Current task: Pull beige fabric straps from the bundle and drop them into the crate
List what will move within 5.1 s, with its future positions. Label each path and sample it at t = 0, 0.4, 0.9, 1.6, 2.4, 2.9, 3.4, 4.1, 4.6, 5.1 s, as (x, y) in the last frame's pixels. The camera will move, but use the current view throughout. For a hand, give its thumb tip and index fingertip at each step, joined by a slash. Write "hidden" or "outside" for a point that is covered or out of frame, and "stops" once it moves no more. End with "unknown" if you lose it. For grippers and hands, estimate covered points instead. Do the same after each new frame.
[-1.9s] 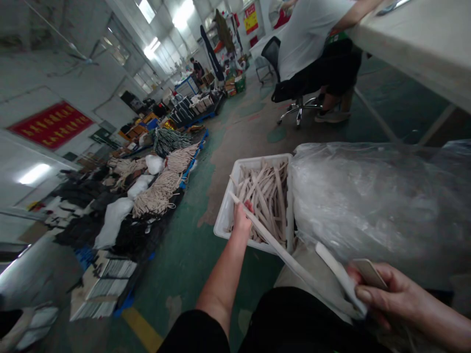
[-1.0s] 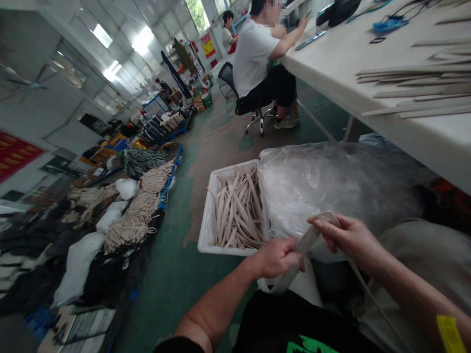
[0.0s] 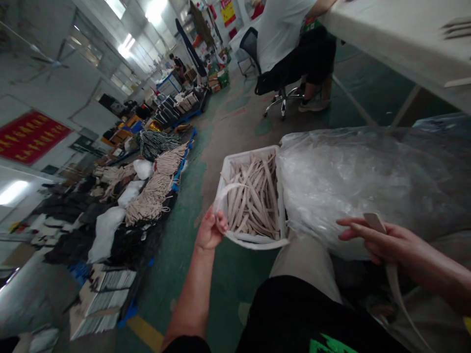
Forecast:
beige strap in clear sleeve: (222, 196) (240, 173) hidden hidden hidden hidden hidden hidden hidden hidden
beige fabric strap: (392, 275) (370, 280) (392, 281) (343, 201) (408, 262) (342, 210) (405, 295) (397, 285) (386, 283) (322, 252)
clear plastic sleeve: hidden hidden hidden hidden hidden (313, 251) (307, 245) (282, 221) (250, 224) (275, 217)
left hand: (217, 213)/(216, 213) (247, 186)/(244, 180) (297, 219)/(300, 220) (328, 196)/(324, 198) (325, 231)/(323, 237) (311, 258)/(301, 260) (299, 246)/(291, 255) (257, 219)/(251, 222) (198, 181)/(202, 185) (272, 213)/(278, 215)
right hand: (344, 224)/(337, 224) (329, 260)/(324, 261) (339, 239)/(339, 249) (333, 206)/(341, 210) (354, 208)/(353, 216) (339, 216)/(338, 219) (350, 233)/(339, 237) (344, 232)/(338, 242) (337, 232)/(332, 248) (313, 249)/(313, 268)

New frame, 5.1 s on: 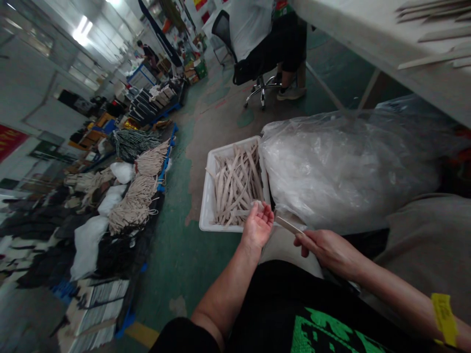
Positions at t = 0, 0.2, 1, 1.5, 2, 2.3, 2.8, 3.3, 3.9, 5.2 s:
beige fabric strap: (302, 234) (298, 233) (300, 237) (298, 235) (289, 230) (289, 228) (285, 221) (287, 222) (281, 223) (302, 251)
clear plastic sleeve: (259, 207) (265, 209) (267, 212) (256, 209) (248, 204) (253, 211) (268, 213) (273, 215) (275, 219) (297, 258)
left hand: (256, 204)/(261, 205) (264, 206)/(269, 208) (273, 213)/(273, 218) (274, 222)/(273, 225) (271, 220)/(269, 217) (272, 220)/(269, 219) (275, 218)/(274, 216) (286, 225)/(283, 221) (283, 227)/(280, 223) (286, 235)/(287, 243)
right hand: (293, 233)/(295, 249) (293, 232)/(295, 248) (298, 245)/(308, 260) (305, 241)/(295, 230) unknown

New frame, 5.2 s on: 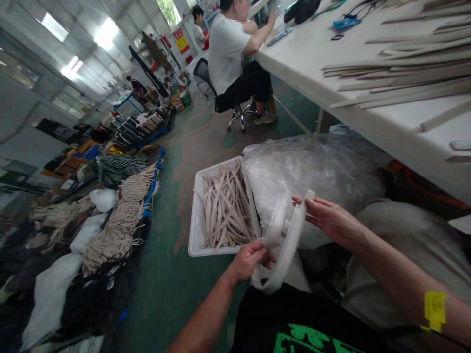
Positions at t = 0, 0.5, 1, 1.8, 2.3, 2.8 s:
beige fabric strap: (283, 265) (280, 283) (289, 261) (218, 216) stops
clear plastic sleeve: (280, 273) (278, 288) (287, 266) (218, 216) stops
clear plastic sleeve: hidden hidden hidden (271, 241) (273, 241) (234, 234)
right hand: (302, 198)/(294, 201) (304, 197)/(294, 200) (306, 195)/(301, 201) (280, 302)/(261, 286) (283, 289)/(268, 279) (264, 267)/(255, 261)

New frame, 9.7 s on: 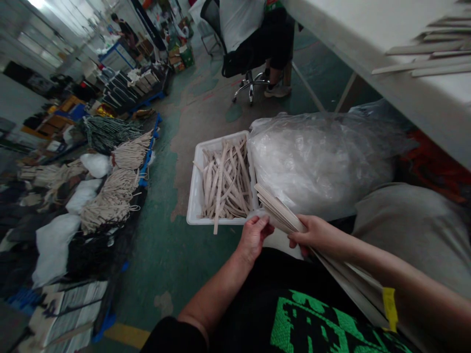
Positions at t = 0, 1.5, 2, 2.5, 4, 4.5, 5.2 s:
clear plastic sleeve: (258, 215) (219, 194) (241, 209) (245, 207) (277, 221) (279, 225) (288, 218)
bundle of beige straps: (305, 237) (296, 220) (309, 225) (302, 230) (319, 207) (322, 222) (333, 209)
beige fabric strap: hidden (263, 219) (275, 228) (277, 230) (292, 236) (294, 231) (302, 225)
left hand: (267, 214)/(265, 219) (233, 210)/(231, 206) (253, 215)/(248, 213) (266, 220)/(260, 216) (280, 226)/(273, 223) (264, 210)/(273, 215) (283, 210)/(287, 216)
right hand: (285, 237)/(289, 233) (273, 231)/(288, 243) (290, 244)/(295, 247) (289, 242)/(293, 243) (293, 220)/(291, 220) (299, 242)/(312, 246) (309, 207)/(318, 223)

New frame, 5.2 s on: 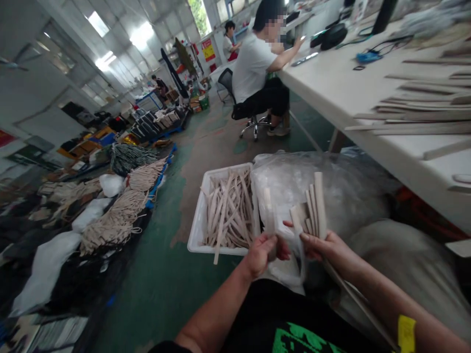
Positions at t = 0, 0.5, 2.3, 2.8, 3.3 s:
beige fabric strap: (222, 221) (222, 221) (222, 221) (222, 221) (226, 201)
clear plastic sleeve: (222, 221) (222, 221) (222, 221) (222, 221) (226, 201)
clear plastic sleeve: (283, 245) (287, 229) (181, 204) hidden hidden
bundle of beige straps: (320, 238) (318, 237) hidden hidden (325, 220)
beige fabric strap: (296, 253) (291, 233) (181, 209) hidden hidden
left hand: (278, 237)/(284, 244) (299, 231)/(307, 229) (185, 202)/(177, 185) (220, 218)/(217, 216) (235, 223)/(233, 222)

